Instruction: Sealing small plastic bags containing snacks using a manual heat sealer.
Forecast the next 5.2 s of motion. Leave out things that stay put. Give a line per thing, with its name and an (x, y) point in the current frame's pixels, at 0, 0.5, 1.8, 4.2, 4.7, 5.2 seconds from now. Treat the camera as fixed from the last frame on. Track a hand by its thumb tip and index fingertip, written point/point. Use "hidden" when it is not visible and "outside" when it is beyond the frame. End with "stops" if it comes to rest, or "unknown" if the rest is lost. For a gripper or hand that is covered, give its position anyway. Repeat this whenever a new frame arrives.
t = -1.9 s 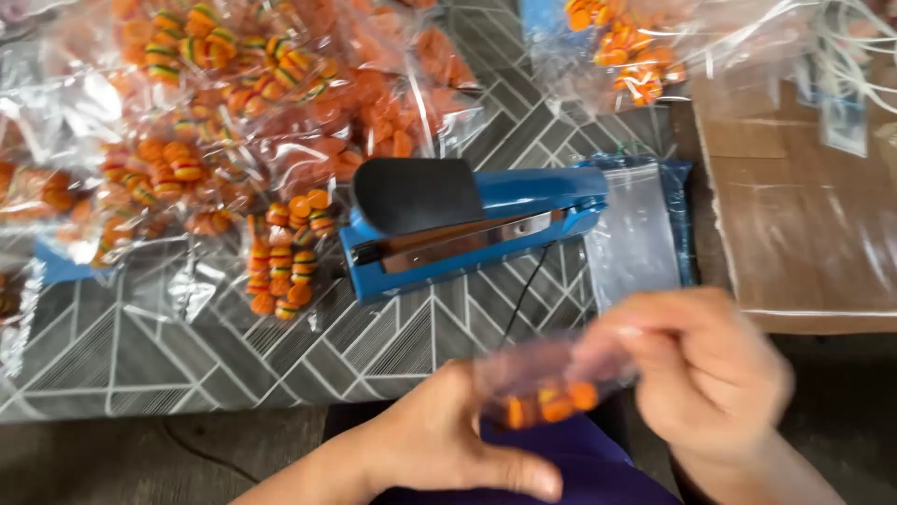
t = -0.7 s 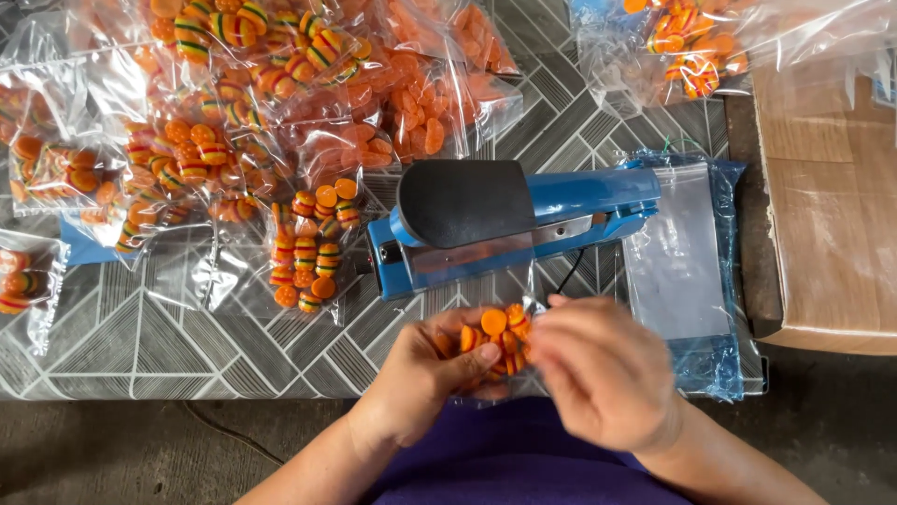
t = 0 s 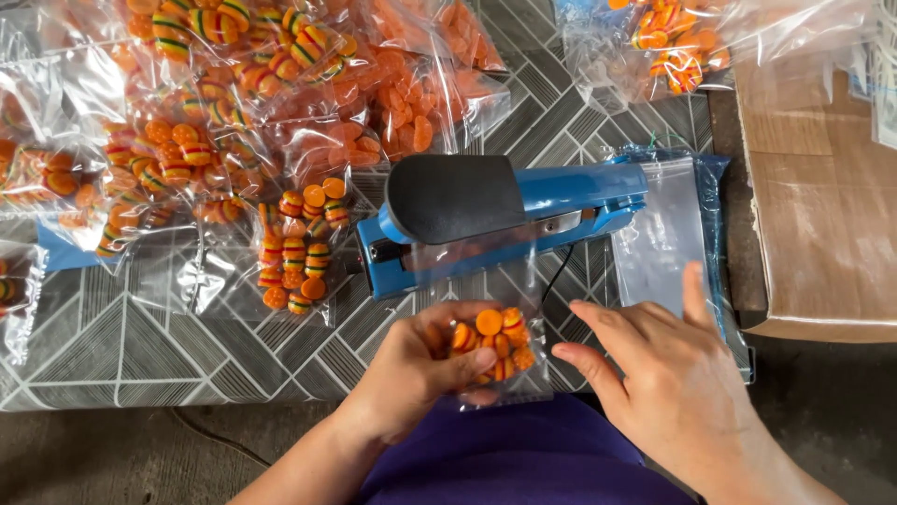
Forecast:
clear bag of burger gummies: (488, 325) (460, 301) (491, 300) hidden hidden (538, 312)
left hand: (491, 359)/(500, 315) (500, 310)/(505, 306) (480, 298)/(491, 292) unknown
right hand: (559, 352)/(576, 307) (468, 353)/(440, 262) (509, 280)/(514, 307) (601, 370)/(586, 324) (447, 271)/(425, 205) (637, 326)/(635, 271)

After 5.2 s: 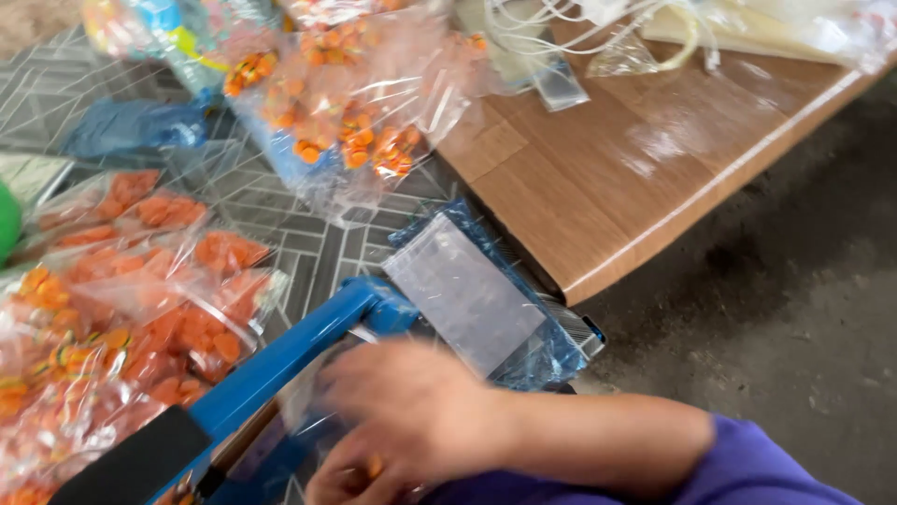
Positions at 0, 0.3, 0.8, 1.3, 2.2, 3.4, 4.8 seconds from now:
clear bag of burger gummies: (343, 442) (445, 359) (474, 336) (531, 297) (529, 335) (291, 471) (336, 448)
blue heat sealer with black handle: (238, 407) (238, 407) (238, 407) (238, 407) (238, 407) (238, 407) (266, 417)
left hand: (415, 462)/(400, 417) (458, 392)/(467, 354) (455, 329)/(441, 301) (512, 289)/(523, 277) (542, 401)/(546, 347) (345, 458)/(351, 440) (341, 457)/(351, 415)
right hand: (353, 438)/(334, 395) (476, 320)/(471, 320) (502, 324)/(493, 318) (560, 298)/(553, 277) (559, 287)/(568, 245) outside/(239, 449) (151, 399)/(170, 359)

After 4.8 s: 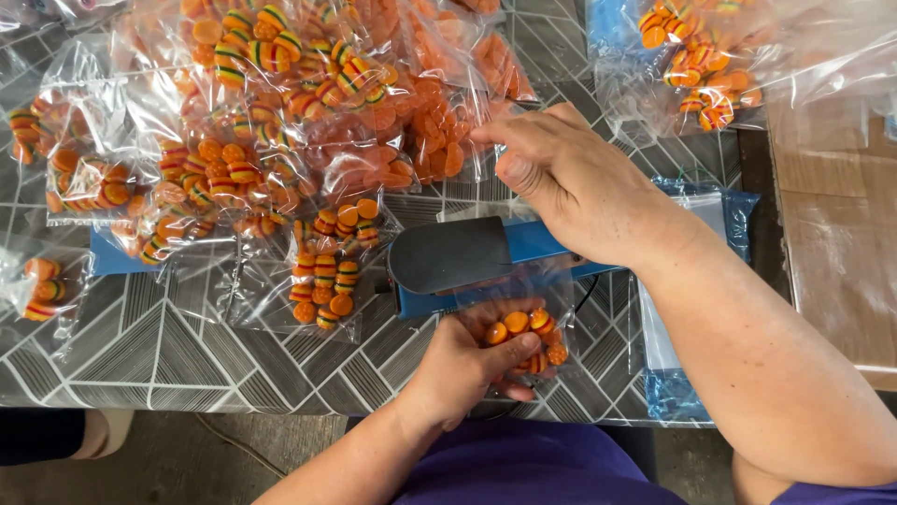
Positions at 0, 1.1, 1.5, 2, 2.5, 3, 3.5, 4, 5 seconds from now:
blue heat sealer with black handle: (521, 257) (517, 260) (516, 261) (515, 262) (513, 263) (512, 263) (513, 262) (514, 262) (543, 252)
right hand: (504, 164)/(475, 133) (488, 175)/(473, 141) (484, 178)/(473, 141) (482, 178)/(475, 138) (476, 179)/(475, 146) (476, 181)/(478, 148) (478, 180)/(478, 155) (483, 173)/(480, 152) (636, 196)/(638, 167)

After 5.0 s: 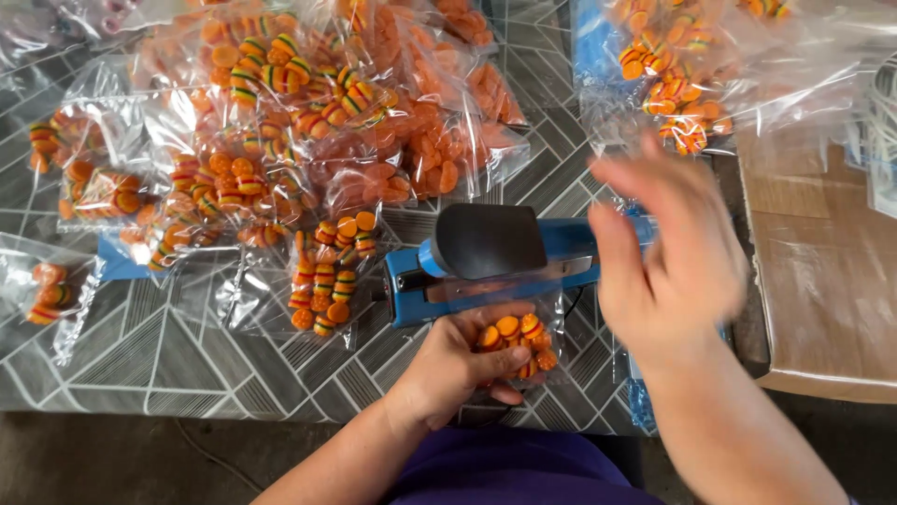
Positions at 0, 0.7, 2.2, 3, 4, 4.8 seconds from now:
clear bag of burger gummies: (513, 331) (501, 334) (513, 344) (524, 351) (526, 359) (531, 364)
left hand: (528, 354)/(535, 312) (526, 371)/(530, 318) (529, 379)/(532, 323) (532, 384)/(518, 315) (480, 231)/(461, 177) (470, 263)/(460, 187)
right hand: (601, 206)/(603, 181) (548, 330)/(512, 279) (566, 324)/(550, 280) (574, 329)/(536, 310) (564, 329)/(533, 306) (566, 328)/(536, 307)

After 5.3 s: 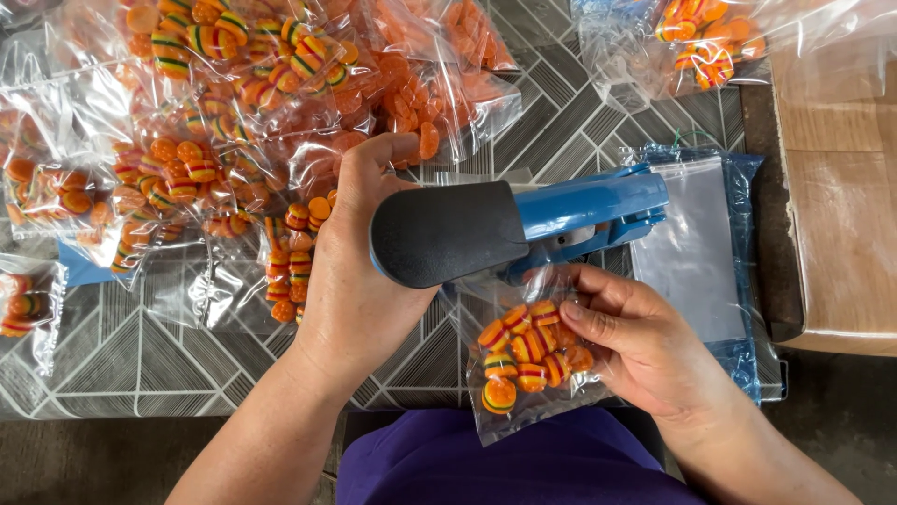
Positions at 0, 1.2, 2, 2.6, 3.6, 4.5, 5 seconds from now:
clear bag of burger gummies: (528, 348) (523, 343) (496, 332) (512, 337) (510, 340) (473, 365) (156, 308)
blue heat sealer with black handle: (523, 231) (517, 235) (517, 235) (517, 235) (514, 233) (505, 237) (505, 237)
left hand: (462, 239)/(414, 146) (495, 343)/(508, 306) (511, 361)/(510, 297) (507, 363)/(505, 296) (443, 262)/(438, 298) (446, 305)/(404, 258) (175, 283)/outside
right hand: (565, 307)/(534, 290) (549, 311)/(534, 264) (535, 304)/(512, 267) (585, 289)/(548, 246) (547, 326)/(516, 310) (506, 364)/(479, 330) (498, 411)/(461, 363)

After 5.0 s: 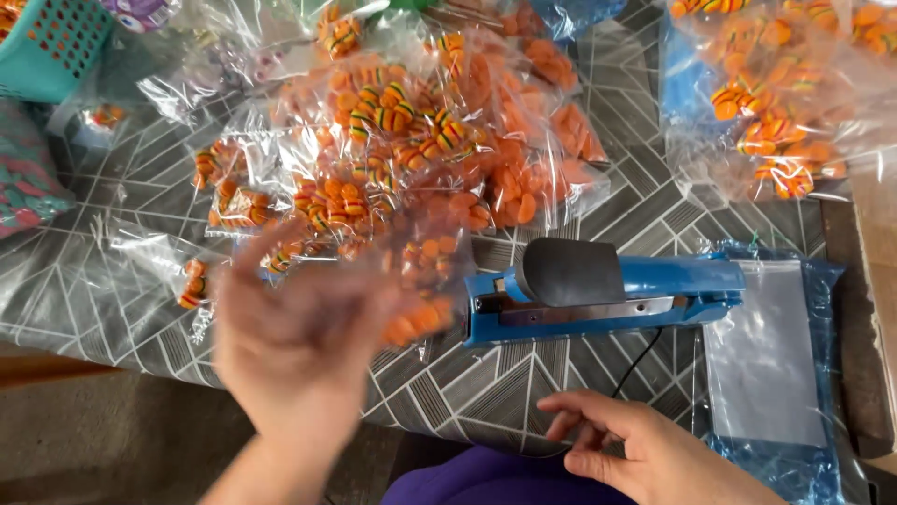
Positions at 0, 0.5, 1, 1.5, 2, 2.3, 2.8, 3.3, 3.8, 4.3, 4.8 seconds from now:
clear bag of burger gummies: (406, 288) (386, 78) (393, 60) (393, 60) (393, 60) (393, 60) hidden hidden hidden hidden hidden
clear bag of burger gummies: hidden hidden (836, 138) (850, 99) (675, 467) (566, 409) (574, 354) (549, 363) (556, 348) (572, 345) (577, 348)
left hand: (394, 278)/(298, 220) (405, 109)/(346, 47) (360, 268)/(351, 282) (450, 400)/(437, 361) outside/(667, 448) (569, 449)/(593, 411) (580, 392)/(588, 356) (582, 379)/(582, 373) (577, 375)/(578, 373) (578, 385)/(589, 340) (585, 384)/(587, 341)
right hand: (568, 460)/(536, 408) (716, 417)/(682, 380) (781, 185)/(824, 127) outside outside (695, 421)/(677, 351) (634, 426)/(611, 385) (555, 432)/(530, 340) (544, 355)/(549, 311) (644, 465)/(605, 389) (602, 200)/(557, 188)

